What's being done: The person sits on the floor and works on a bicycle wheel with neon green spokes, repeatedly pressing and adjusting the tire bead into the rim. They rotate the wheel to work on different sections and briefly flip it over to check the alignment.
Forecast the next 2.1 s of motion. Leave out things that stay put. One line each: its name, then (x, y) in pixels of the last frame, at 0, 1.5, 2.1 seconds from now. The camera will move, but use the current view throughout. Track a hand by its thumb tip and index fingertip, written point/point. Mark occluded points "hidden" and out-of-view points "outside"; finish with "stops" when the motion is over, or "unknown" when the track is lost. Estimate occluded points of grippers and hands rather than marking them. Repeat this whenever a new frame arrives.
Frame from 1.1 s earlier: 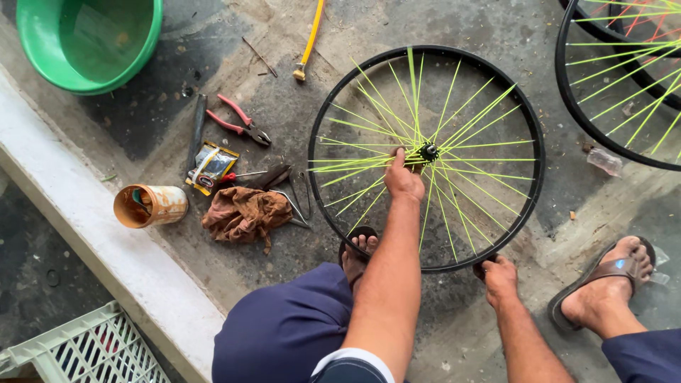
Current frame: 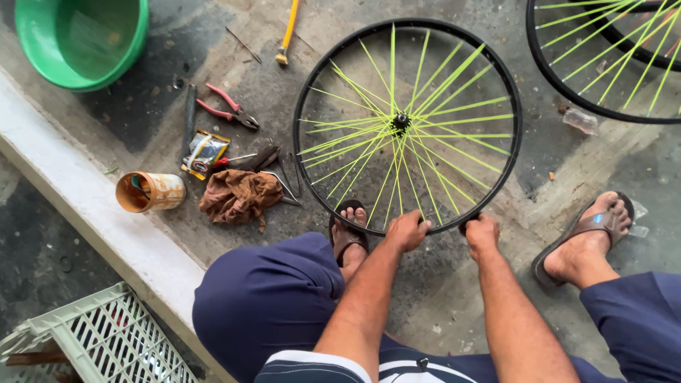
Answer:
black bicycle wheel with neon green spokes: (405, 127) (381, 134) (385, 135)
left hand: (428, 223)/(420, 219) (450, 203)/(440, 203) (456, 216)/(452, 210)

